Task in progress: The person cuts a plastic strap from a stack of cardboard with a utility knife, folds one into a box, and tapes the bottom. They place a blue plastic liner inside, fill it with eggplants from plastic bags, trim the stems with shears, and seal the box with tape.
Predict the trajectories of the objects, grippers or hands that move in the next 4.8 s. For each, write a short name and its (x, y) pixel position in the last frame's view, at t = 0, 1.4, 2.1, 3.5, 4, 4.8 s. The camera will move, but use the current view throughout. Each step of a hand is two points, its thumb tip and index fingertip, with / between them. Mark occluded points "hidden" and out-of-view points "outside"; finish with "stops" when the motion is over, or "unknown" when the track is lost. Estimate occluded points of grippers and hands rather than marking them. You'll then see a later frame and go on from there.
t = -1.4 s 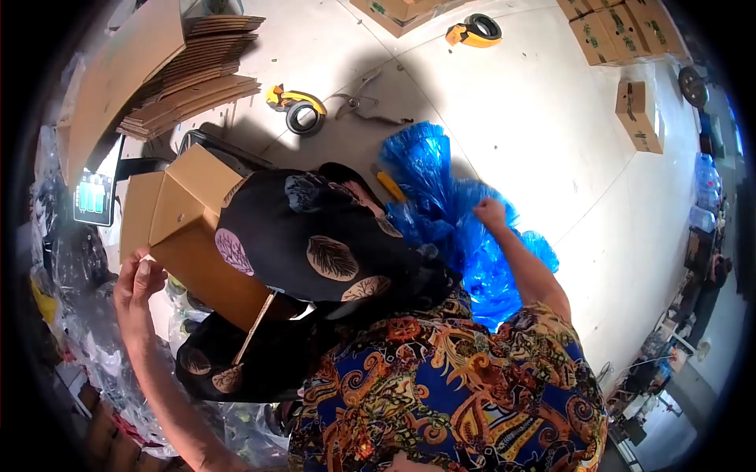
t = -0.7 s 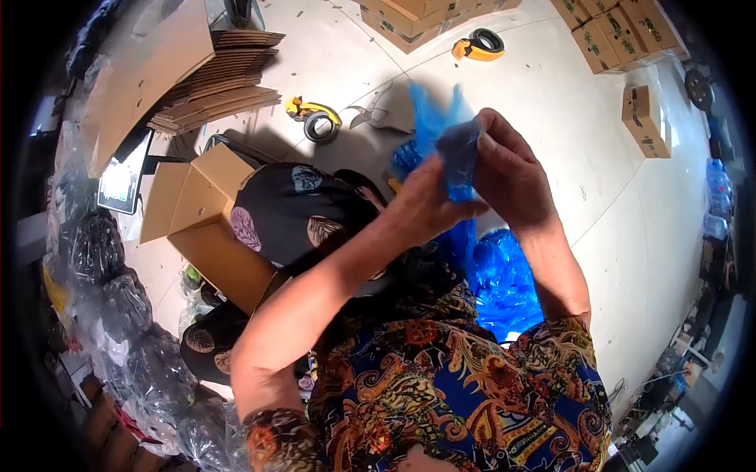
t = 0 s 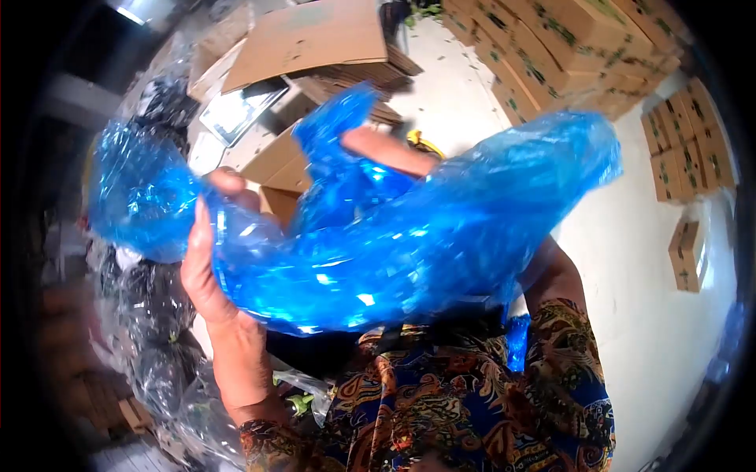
blue plastic liner bag: (378, 254) (314, 264) (299, 243) (293, 193) (310, 178) (315, 186)
left hand: (186, 214)/(233, 181) (281, 268)/(264, 231) (245, 208)/(249, 199) (209, 214)/(214, 206) (238, 201)/(241, 198) (259, 210)/(260, 203)
right hand: (432, 176)/(433, 161) (290, 179)/(290, 182) (306, 130)/(321, 140) (351, 81)/(346, 98) (357, 105)/(359, 116) (402, 136)/(402, 146)

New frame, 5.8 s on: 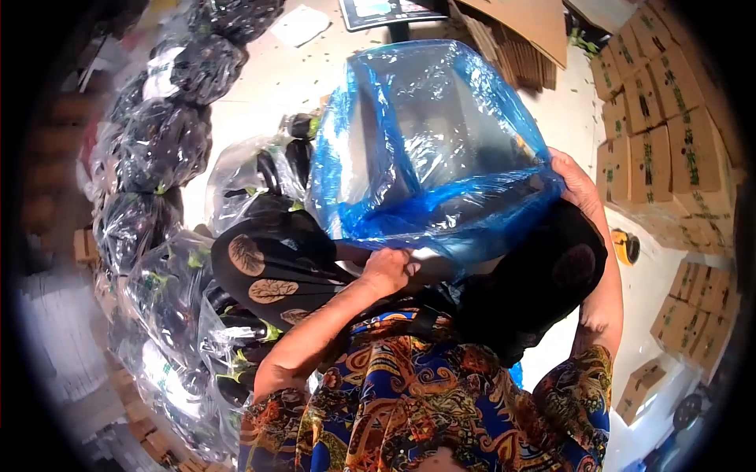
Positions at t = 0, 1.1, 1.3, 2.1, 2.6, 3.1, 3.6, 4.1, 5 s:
blue plastic liner bag: (431, 159) (406, 167) (407, 162) (406, 157) (419, 167) (427, 173) (436, 170) (435, 155) (357, 90)
plump dark eggplant: (298, 125) (298, 125) (298, 125) (298, 125) (298, 125) (298, 125) (298, 125) (298, 121) (267, 42)
left hand: (413, 266)/(406, 261) (376, 294)/(389, 269) (305, 145)/(302, 129) (336, 90)/(332, 90) (342, 97)/(342, 103) (351, 130)/(354, 131) (327, 153)/(333, 153) (309, 113)/(312, 131) (261, 96)/(293, 59)
right hand: (549, 157)/(531, 153) (509, 170)/(502, 167) (510, 144)/(500, 143) (498, 119)/(492, 121) (485, 96)/(479, 98) (487, 79)/(474, 73) (517, 105)/(514, 104) (512, 96)/(511, 97) (491, 3)/(481, 11)

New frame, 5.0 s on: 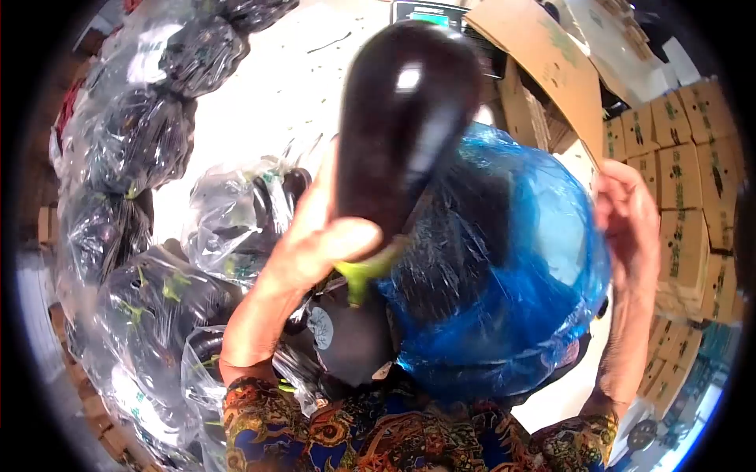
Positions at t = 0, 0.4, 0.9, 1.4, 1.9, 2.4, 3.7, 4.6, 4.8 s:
blue plastic liner bag: (502, 265) (502, 265) (457, 249) (471, 251) (460, 236) (450, 221) (454, 220) (480, 252) (470, 243)
plump dark eggplant: (399, 139) (609, 223) (542, 262) (474, 252) (439, 201) hidden hidden hidden hidden
plump purple eggplant: hidden hidden hidden hidden hidden (267, 247) (263, 247) (450, 205) (478, 287)
left hand: (373, 235)/(376, 130) (492, 230)/(524, 150) (405, 167)/(398, 154) (421, 144)/(414, 151) (414, 151)/(412, 143) (263, 240)/(250, 224) (225, 224)/(278, 226) (461, 202)/(440, 152) (522, 286)/(486, 253)
right hand: (632, 192)/(603, 164) (675, 214)/(616, 164) (569, 290)/(541, 211) (463, 241)/(456, 214) (418, 206)/(437, 189) (426, 263)/(425, 256) (504, 181)/(498, 174) (533, 174)/(550, 150) (507, 165)/(513, 147)

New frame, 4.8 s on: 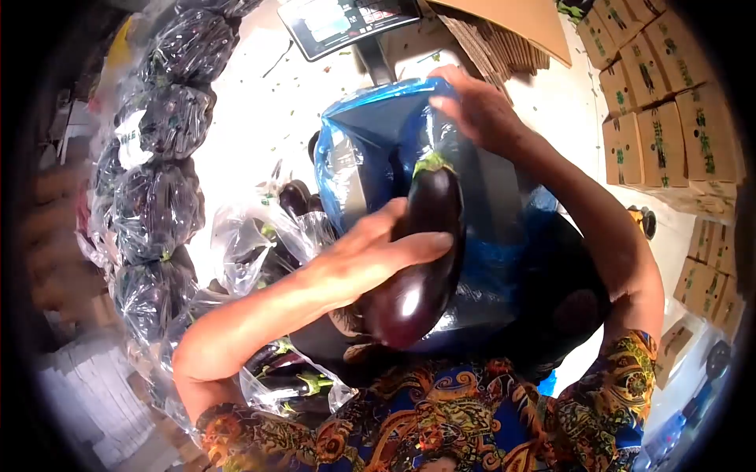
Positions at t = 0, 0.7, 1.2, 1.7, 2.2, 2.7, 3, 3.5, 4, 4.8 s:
blue plastic liner bag: (437, 201) (420, 204) (425, 198) (434, 189) (447, 197) (447, 197) (447, 197) (456, 195) (436, 179) (378, 178)
plump purple eggplant: (419, 254) (451, 217) hidden hidden hidden hidden hidden hidden hidden hidden
scarred dark eggplant: (330, 308) (330, 308) (330, 308) (330, 309) (301, 313) (266, 195) (364, 217) (429, 252) (410, 209) (383, 189)
left hand: (449, 243)/(434, 210) (468, 225)/(458, 213) (282, 266)/(285, 266) (351, 310)/(329, 292) (309, 315)/(295, 294) (212, 232)/(233, 164) (326, 220)/(352, 153) (371, 181)/(340, 152) (338, 153)/(345, 146) (293, 260)/(278, 270)
right hand: (437, 105)/(436, 83) (447, 92)/(453, 87) (449, 84)/(452, 89) (470, 85)/(474, 65) (443, 92)/(444, 59) (308, 137)/(318, 143) (375, 166)/(368, 156) (427, 222)/(435, 225) (388, 201)/(422, 169) (396, 161)/(380, 142)

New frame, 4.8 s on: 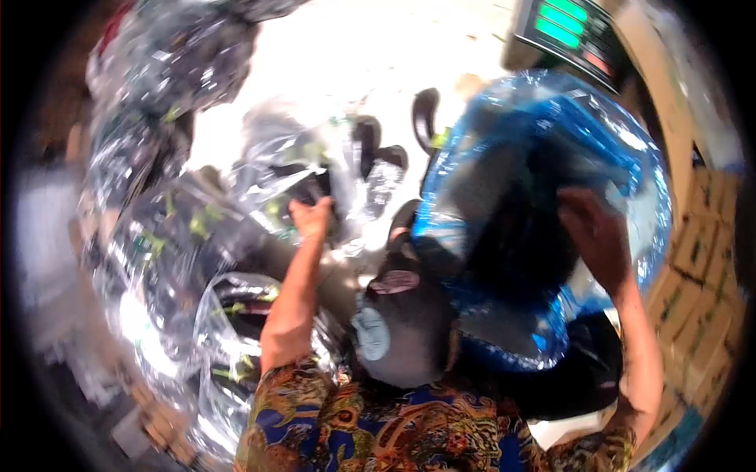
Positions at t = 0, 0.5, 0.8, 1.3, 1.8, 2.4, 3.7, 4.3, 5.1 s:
blue plastic liner bag: (537, 218) (552, 241) (539, 234) (513, 226) (525, 227) stops
scarred dark eggplant: (517, 219) (517, 201) stops
curved purple eggplant: (310, 192) (502, 222) (569, 220) (547, 218) hidden hidden hidden hidden hidden
long slender eggplant: hidden hidden hidden hidden (327, 180) (331, 177) (570, 323) (594, 316) (595, 305)
left hand: (326, 199)/(299, 199) (414, 254)/(424, 198) (559, 249)/(547, 185) (542, 261)/(556, 227) (316, 181)/(312, 169) (325, 144)/(318, 152) (483, 439)/(497, 398) (542, 410)/(549, 380) (547, 414)/(553, 381)
right hand: (566, 220)/(564, 192) (613, 157)/(617, 145) (617, 151)/(614, 148) (616, 163)/(617, 152) (647, 171)/(636, 144) (517, 202)/(509, 193) (638, 252)/(610, 222) (620, 306)/(577, 308) (598, 345)/(580, 317)

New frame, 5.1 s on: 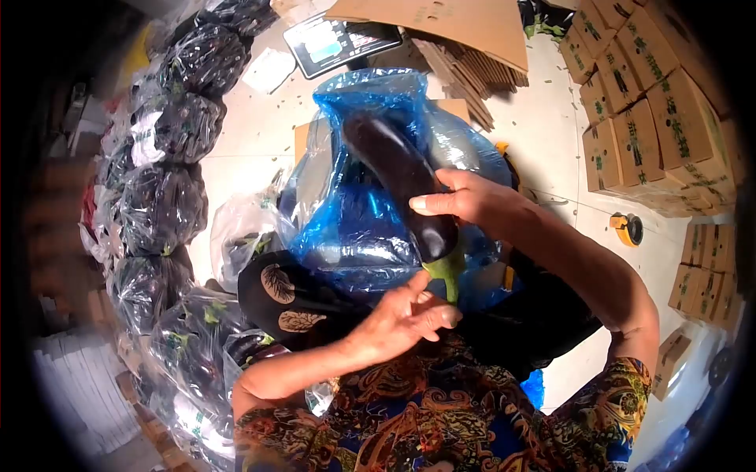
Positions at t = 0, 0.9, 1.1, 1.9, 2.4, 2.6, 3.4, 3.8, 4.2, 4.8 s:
blue plastic liner bag: (390, 195) (390, 195) (390, 195) (390, 195) (390, 195) (390, 195) (390, 195) (390, 195) (390, 195) (405, 182)
long slender eggplant: (405, 183) (406, 175) (408, 169) (416, 117) (484, 157) (507, 171) (535, 193) (492, 165) (440, 190) (380, 170)
metal pruning shears: hidden hidden (545, 205) (540, 214) (570, 200) (574, 200) (557, 213) (544, 231) (547, 208) hidden
left hand: (451, 307)/(454, 277) (387, 210)/(426, 176) (393, 226)/(439, 200) (372, 105)/(365, 77) (520, 164)/(517, 118) (548, 185)/(547, 144) (545, 197)/(556, 170) (500, 206)/(531, 164) (476, 285)/(476, 244) (388, 235)/(411, 223)
right hand: (415, 204)/(420, 204) (454, 174)/(460, 193) (541, 161)/(537, 172) (537, 235)/(552, 204) (564, 235)/(560, 210) (573, 240)/(575, 188) (550, 235)/(555, 220) (532, 231)/(544, 231) (511, 173)/(500, 159) (531, 124)/(533, 135)

